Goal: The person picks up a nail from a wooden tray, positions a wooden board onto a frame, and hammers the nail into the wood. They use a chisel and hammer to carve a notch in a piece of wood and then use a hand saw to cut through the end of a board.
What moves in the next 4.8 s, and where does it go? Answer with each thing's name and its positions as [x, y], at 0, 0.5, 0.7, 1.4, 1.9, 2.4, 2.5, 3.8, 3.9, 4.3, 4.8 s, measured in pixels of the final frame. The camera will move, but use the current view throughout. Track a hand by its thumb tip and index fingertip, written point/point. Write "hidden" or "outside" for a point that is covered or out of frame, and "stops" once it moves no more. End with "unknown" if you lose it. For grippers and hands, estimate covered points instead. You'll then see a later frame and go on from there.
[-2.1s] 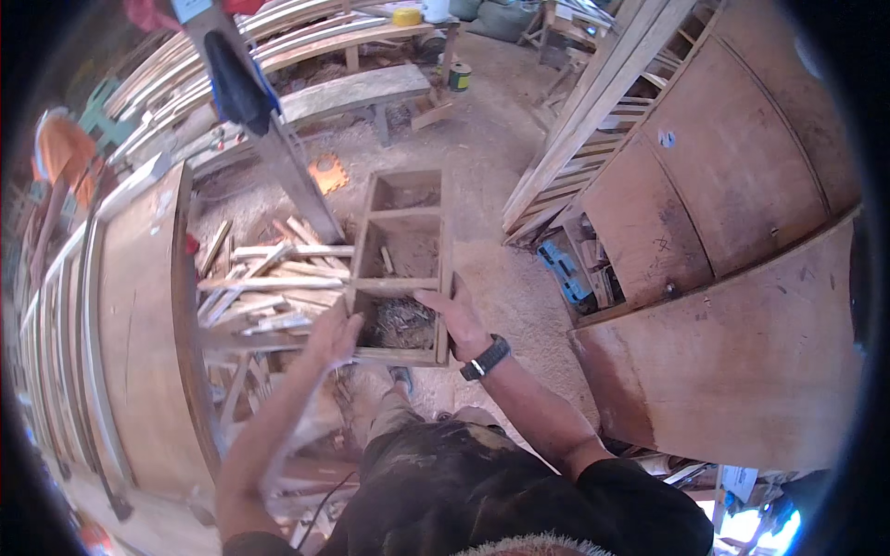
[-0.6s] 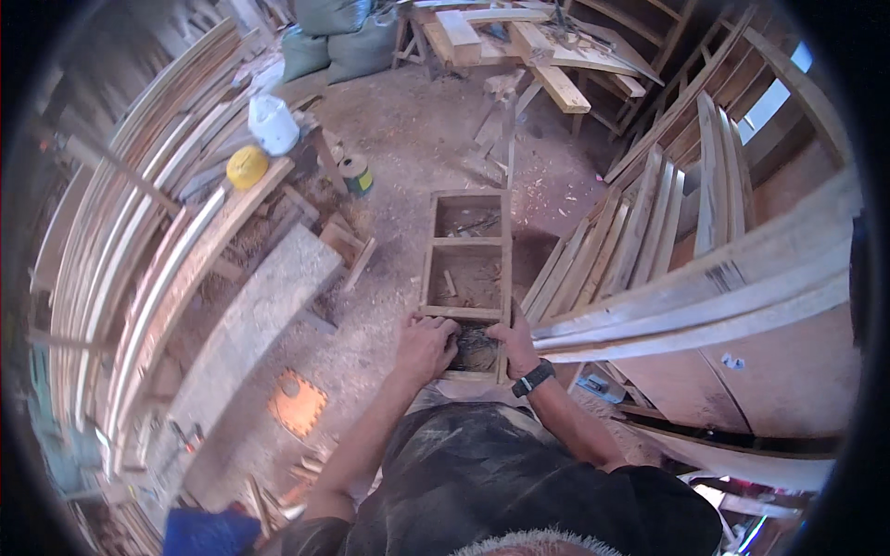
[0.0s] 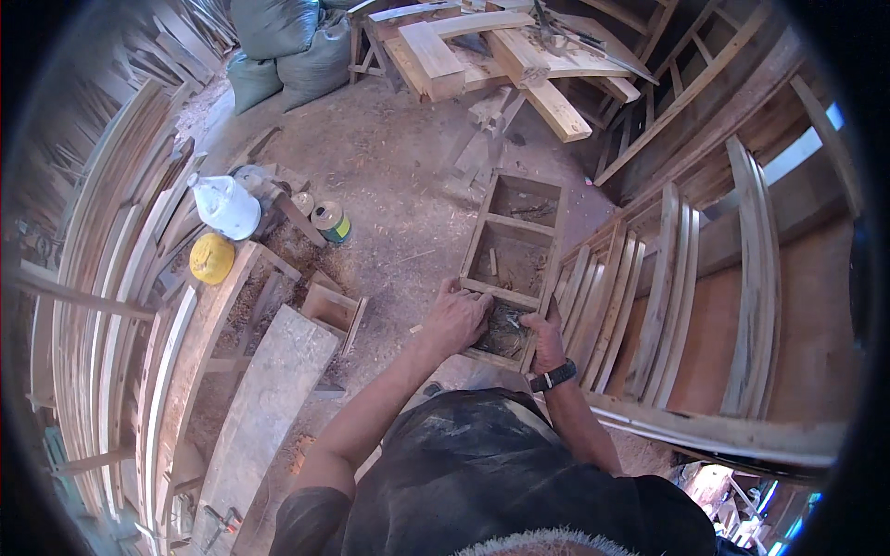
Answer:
wooden three-compartment tray: [510, 264] [547, 175] [566, 147] [627, 69] [633, 64] [623, 63] [625, 61] [636, 72] [639, 68] [623, 56] [626, 59]
small metal nails: hidden hidden hidden hidden hidden hidden hidden hidden hidden [625, 65] [610, 55]
left hand: [485, 311]/[484, 302] [526, 215]/[525, 208] [542, 174]/[540, 172] [495, 84]/[496, 87] [498, 80]/[497, 87] [538, 51]/[537, 58] [558, 48]/[558, 55] [627, 75]/[625, 75] [634, 72]/[633, 75] [623, 64]/[621, 64] [610, 53]/[610, 54]
right hand: [524, 315]/[530, 281] [564, 217]/[567, 193] [576, 183]/[579, 165] [641, 83]/[637, 81] [654, 73]/[649, 75] [639, 75]/[635, 76] [640, 73]/[637, 72] [650, 82]/[642, 87] [653, 80]/[648, 84] [638, 66]/[635, 64] [640, 69]/[638, 67]

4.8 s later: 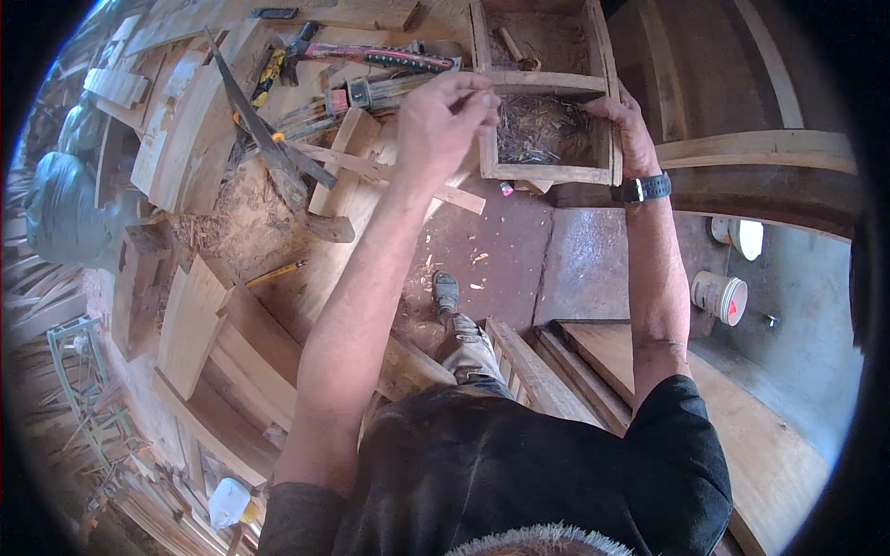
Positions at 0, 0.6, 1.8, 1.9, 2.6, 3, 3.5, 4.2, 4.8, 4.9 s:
wooden three-compartment tray: [542, 58] [536, 64] [521, 40] [532, 35] [538, 23] [516, 14] [518, 21] [518, 7] [444, 20] [375, 66]
small metal nails: [485, 95] hidden [375, 286] [374, 286] hidden hidden hidden hidden hidden hidden
left hand: [485, 95]/[484, 84] [492, 115]/[483, 100] [393, 279]/[389, 262] [386, 281]/[382, 265] [377, 303]/[374, 286] [384, 301]/[382, 288] [383, 308]/[382, 296] [389, 308]/[387, 293] [333, 335]/[330, 317] [313, 361]/[303, 347]
right hand: [591, 100]/[582, 72] [588, 118]/[580, 76] [568, 60]/[562, 64] [585, 55]/[577, 58] [579, 46]/[572, 41] [560, 33]/[553, 29] [565, 32]/[565, 14] [574, 39]/[571, 28] [563, 113]/[549, 12] [506, 184]/[485, 54]

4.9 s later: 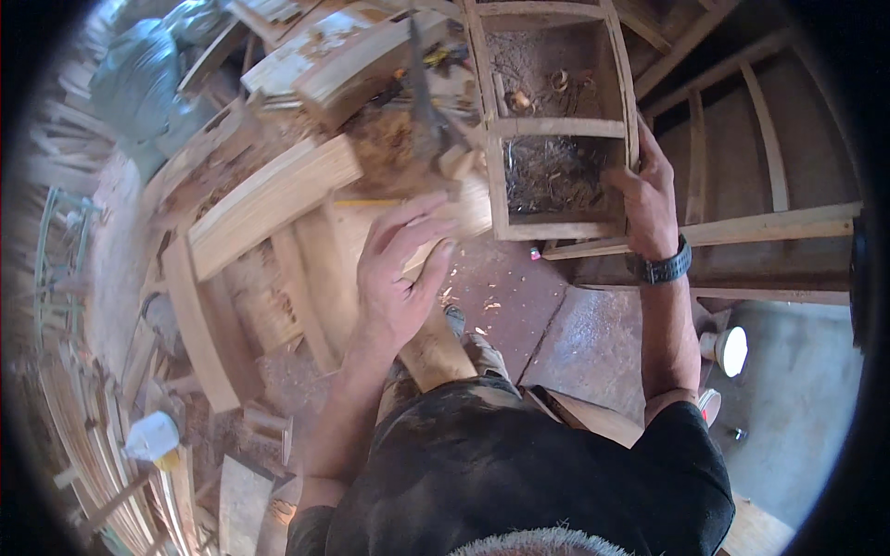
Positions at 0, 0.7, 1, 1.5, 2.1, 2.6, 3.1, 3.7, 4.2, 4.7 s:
wooden three-compartment tray: [552, 86] [238, 315] [239, 332] [280, 286] [542, 96] [624, 102] [623, 111] [596, 107] stops
small metal nails: hidden hidden hidden hidden hidden [361, 198] [415, 209] [399, 189] [402, 200] hidden
left hand: [438, 239]/[443, 219] [275, 294]/[276, 278] [290, 299]/[292, 289] [315, 274]/[314, 263] [326, 145]/[342, 128] [374, 197]/[384, 188] [405, 189]/[417, 190] [409, 179]/[413, 183] [407, 194]/[409, 194] [347, 222]/[351, 214]
right hand: [612, 171]/[617, 105] [377, 339]/[351, 243] [369, 367]/[344, 281] [397, 332]/[375, 252] [617, 161]/[616, 123] [656, 127]/[654, 116] [649, 136]/[647, 127] [647, 125]/[653, 117] [546, 127]/[548, 114] [544, 102]/[540, 84]

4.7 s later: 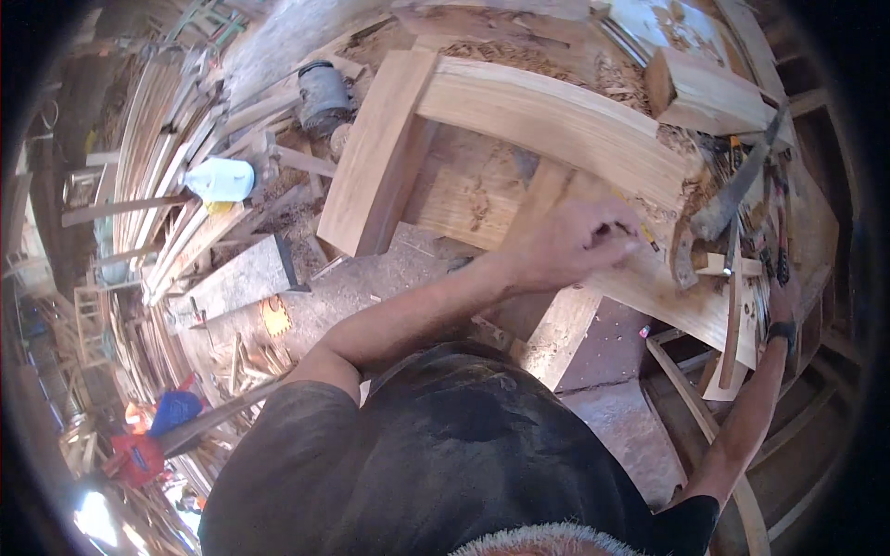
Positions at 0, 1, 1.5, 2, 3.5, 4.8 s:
red and black claw hammer: [779, 222] [704, 167] [765, 255] [726, 230] stops
thick wooden side board: [540, 229] [540, 229] [540, 229] [540, 229] [637, 259] [643, 264]
curved wooden rail: [553, 122] [553, 122] [553, 122] [560, 128] [573, 127] [558, 122]
left hand: [626, 237]/[631, 230] [422, 68]/[427, 65] [479, 36]/[481, 31] [537, 65]/[538, 57] [561, 67]/[557, 62] [554, 65]/[557, 56]
right hand: [774, 270]/[784, 255] [662, 228]/[666, 257] [740, 281]/[760, 283] [689, 247]/[735, 248] [627, 279]/[683, 286] [610, 324]/[663, 328]

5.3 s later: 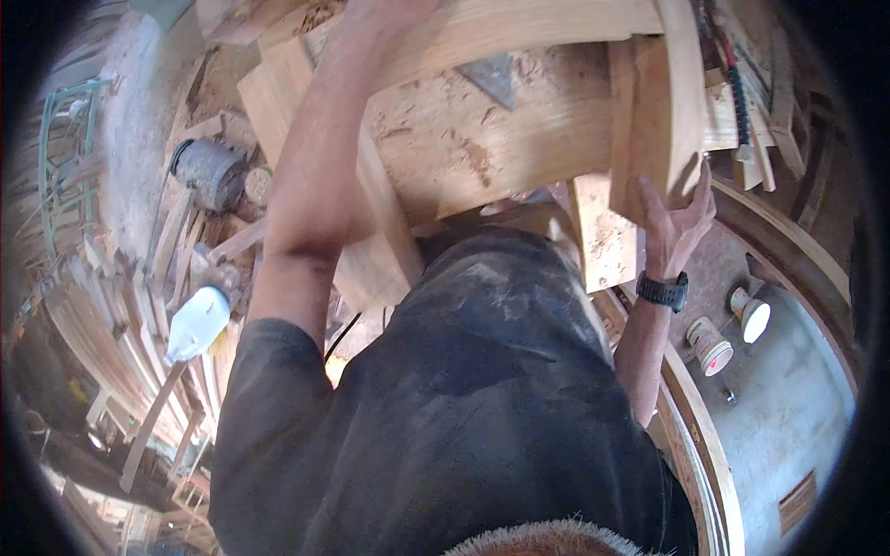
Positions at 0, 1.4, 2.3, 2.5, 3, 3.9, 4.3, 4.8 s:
thick wooden side board: [334, 181] [334, 181] [330, 179] [330, 179] [326, 178] [315, 193] stops
curved wooden rail: [501, 21] [486, 34] [465, 38] [467, 37] [473, 39] [466, 56] [468, 53] [474, 52]
left hand: outside outside [224, 80]/[245, 61] [239, 74]/[261, 61] [238, 84]/[262, 64] [226, 108]/[243, 89] [226, 103]/[240, 95] [222, 107]/[234, 98]
right hand: [642, 174]/[705, 157] [640, 160]/[687, 102] [648, 89]/[655, 47] [647, 84]/[654, 48] [653, 50]/[650, 28] [638, 21]/[633, 1] [634, 19]/[629, 4] [625, 124]/[685, 64]

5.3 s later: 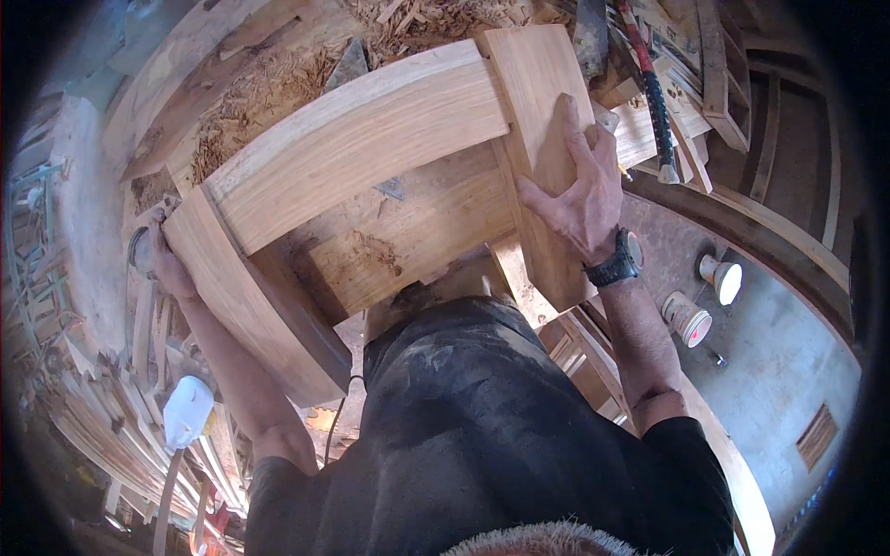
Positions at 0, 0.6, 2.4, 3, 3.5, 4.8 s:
red and black claw hammer: [647, 69] [647, 69] outside outside outside [605, 45]
thick wooden side board: [547, 156] [540, 152] [574, 147] stops
left hand: [153, 219]/[168, 205] [155, 182]/[170, 163] [162, 227]/[163, 219] [163, 222]/[167, 211] stops
right hand: [528, 181]/[572, 92] [539, 164]/[579, 95] [583, 58]/[584, 45] [572, 53]/[579, 42] [580, 54]/[589, 48] [580, 47]/[580, 44]

